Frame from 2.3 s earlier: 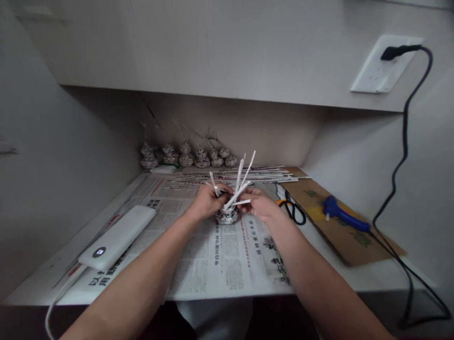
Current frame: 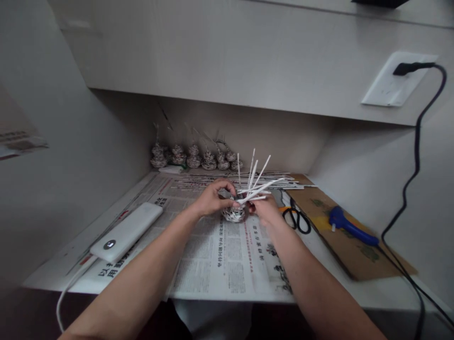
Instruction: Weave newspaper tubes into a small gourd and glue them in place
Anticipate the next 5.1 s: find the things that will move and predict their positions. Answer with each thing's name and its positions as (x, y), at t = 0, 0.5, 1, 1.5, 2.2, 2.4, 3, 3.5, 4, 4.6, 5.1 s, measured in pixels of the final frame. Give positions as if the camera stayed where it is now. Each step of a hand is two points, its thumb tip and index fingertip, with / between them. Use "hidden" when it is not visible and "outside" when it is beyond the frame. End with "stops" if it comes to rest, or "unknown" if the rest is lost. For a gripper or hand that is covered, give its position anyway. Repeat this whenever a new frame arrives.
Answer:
left hand: (239, 205)/(237, 195) (237, 194)/(231, 196) (234, 197)/(231, 190) (236, 187)/(237, 188) (230, 187)/(231, 175) (230, 182)/(230, 172) (228, 181)/(232, 172) (211, 167)/(233, 171) (230, 184)/(232, 171) (214, 169)/(230, 175) (233, 197)/(234, 190)
right hand: (245, 195)/(246, 196) (243, 194)/(244, 194) (240, 193)/(243, 194) (240, 196)/(240, 196) stops

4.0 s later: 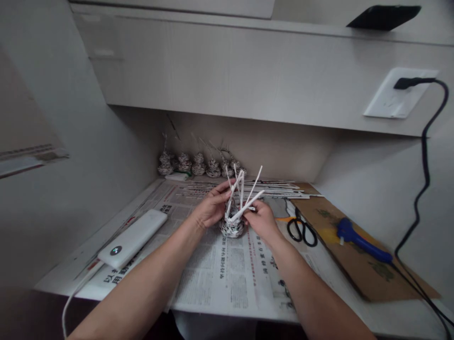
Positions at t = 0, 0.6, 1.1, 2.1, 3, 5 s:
woven newspaper gourd with protruding spokes: (233, 226) (233, 225) (236, 225) (235, 225) (236, 225) (226, 199)
left hand: (233, 193)/(236, 181) (218, 178)/(233, 184) (236, 207)/(237, 199) (239, 210)/(237, 206) (240, 205)/(241, 202) (217, 188)/(214, 189)

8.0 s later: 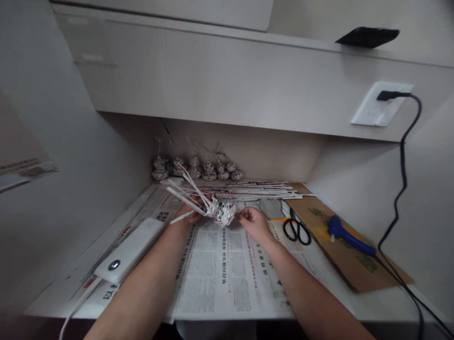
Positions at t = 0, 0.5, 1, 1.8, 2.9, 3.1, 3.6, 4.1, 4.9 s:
woven newspaper gourd with protruding spokes: (221, 212) (217, 213) (221, 215) (228, 225) (229, 227) (230, 227) (230, 227) (229, 227) (224, 223)
blue hot glue gun: (347, 235) (347, 235) (345, 234) (328, 227) (267, 238) (265, 238) (259, 238) (258, 237) (293, 225)
left hand: (211, 197)/(211, 195) (208, 193)/(207, 196) (213, 198)/(212, 197) (226, 209)/(227, 208) (230, 211)/(229, 210) (230, 211)/(229, 210) (230, 211)/(231, 210) (229, 211)/(230, 211) (222, 205)/(222, 203)
right hand: (237, 214)/(241, 217) (241, 212)/(244, 218) (351, 241)/(343, 226) (318, 237)/(318, 234) (264, 249)/(264, 249) (262, 248)/(265, 254) (262, 247)/(265, 259) (262, 248)/(259, 245) (296, 232)/(295, 223)

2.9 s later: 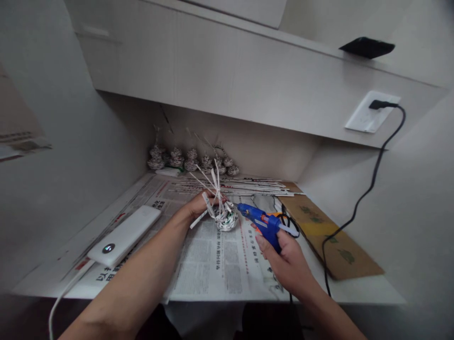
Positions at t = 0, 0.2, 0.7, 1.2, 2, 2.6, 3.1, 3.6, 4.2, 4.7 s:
woven newspaper gourd with protruding spokes: (226, 217) (226, 217) (226, 218) (225, 218) (220, 214) (217, 219) (220, 229) (220, 230) (217, 217) (214, 213)
blue hot glue gun: (264, 225) (262, 225) (257, 224) (256, 223) (286, 216) (312, 221) (317, 227) stops
long rolled newspaper tube: hidden hidden hidden hidden hidden hidden hidden hidden (242, 151) (262, 210)
left hand: (227, 203)/(226, 202) (227, 202)/(226, 202) (227, 202)/(227, 202) (226, 202)/(226, 202) (219, 196)/(219, 195) (217, 200)/(217, 200) (222, 212)/(225, 212) (223, 211)/(225, 214) (216, 197)/(218, 197) (213, 192)/(212, 194)
right hand: (258, 237)/(258, 238) (257, 236)/(258, 242) (257, 235)/(259, 246) (257, 236)/(253, 234) (287, 224)/(286, 217) (309, 222)/(314, 221) (235, 186)/(231, 187) (218, 185)/(215, 186) (238, 152)/(235, 150) (243, 201)/(221, 188)

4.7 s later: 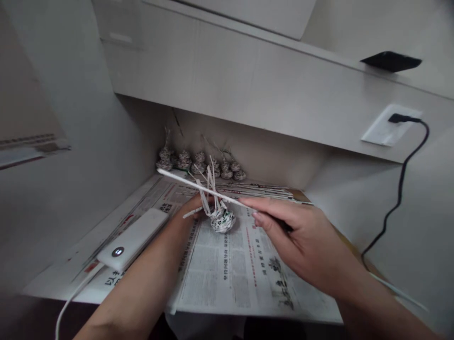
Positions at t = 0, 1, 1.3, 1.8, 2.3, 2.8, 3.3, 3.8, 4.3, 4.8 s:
long rolled newspaper tube: (284, 227) (321, 234) (321, 237) (281, 225) (279, 225) (277, 226) (283, 240) (286, 253) (289, 262) (289, 264)
left hand: (222, 198)/(221, 200) (226, 203)/(224, 203) (227, 202)/(225, 203) (230, 205)/(227, 203) (232, 204)/(228, 206) (234, 208)/(230, 207) (234, 208)/(231, 208) (236, 210)/(234, 209) stops
right hand: (262, 215)/(240, 200) (287, 219)/(280, 212) (277, 221)/(272, 216) (264, 218)/(259, 217) unknown

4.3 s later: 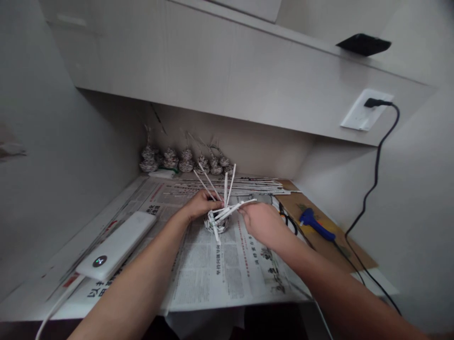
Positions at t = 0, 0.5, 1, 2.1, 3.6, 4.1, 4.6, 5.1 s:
long rolled newspaper tube: (278, 250) (279, 252) (275, 251) (276, 253) (280, 258) (281, 261) hidden hidden
right hand: (243, 211)/(242, 214) (238, 209)/(237, 212) (232, 207)/(231, 207) (228, 205)/(230, 209) (229, 206)/(229, 210) (229, 209)/(225, 210) (233, 210)/(231, 206) (231, 210)/(227, 209)

